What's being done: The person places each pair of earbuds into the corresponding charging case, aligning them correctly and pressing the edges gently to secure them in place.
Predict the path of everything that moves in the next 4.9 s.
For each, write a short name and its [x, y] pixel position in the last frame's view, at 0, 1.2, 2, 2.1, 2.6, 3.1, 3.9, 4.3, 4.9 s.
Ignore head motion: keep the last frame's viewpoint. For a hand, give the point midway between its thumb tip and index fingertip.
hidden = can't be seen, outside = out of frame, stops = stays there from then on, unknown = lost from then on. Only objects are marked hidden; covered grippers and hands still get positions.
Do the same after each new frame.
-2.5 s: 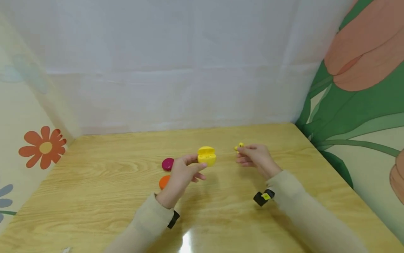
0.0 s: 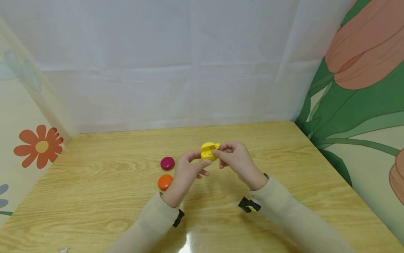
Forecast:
yellow earbud: [217, 146] [213, 154] [209, 153] stops
right hand: [219, 154] [228, 148] [241, 147] [242, 147] [243, 147] [244, 149] [241, 150] [240, 152] [238, 152]

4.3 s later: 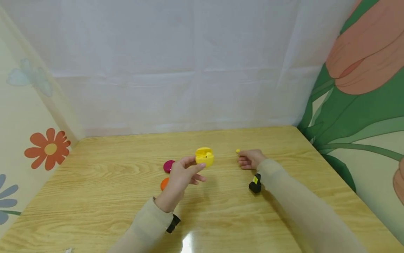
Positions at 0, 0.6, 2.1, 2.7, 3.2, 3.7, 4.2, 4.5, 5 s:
yellow earbud: [238, 151] [238, 151] [238, 149] [235, 152] [233, 150] [225, 151] [221, 152] [217, 153] [212, 153]
right hand: [242, 155] [240, 156] [241, 154] [238, 157] [236, 156] [229, 158] [225, 159] [222, 159] [214, 161]

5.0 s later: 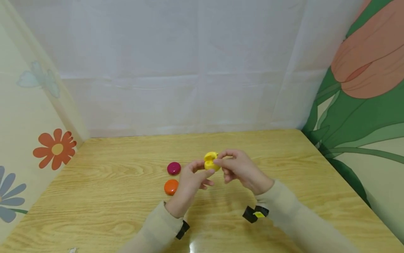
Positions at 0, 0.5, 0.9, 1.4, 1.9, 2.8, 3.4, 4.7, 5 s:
yellow round charging case: [211, 162] [211, 161] [211, 161] [211, 162] [213, 161] [205, 161] [192, 157] [178, 150] [175, 150]
yellow earbud: [216, 155] [211, 157] [209, 158] [209, 160] [210, 160] hidden hidden hidden hidden
left hand: [215, 167] [215, 166] [214, 166] [216, 166] [215, 166] [207, 162] [192, 159] [176, 153] [174, 155]
right hand: [218, 163] [215, 164] [214, 164] [213, 161] [224, 149] [215, 155] [200, 156] [185, 150] [182, 150]

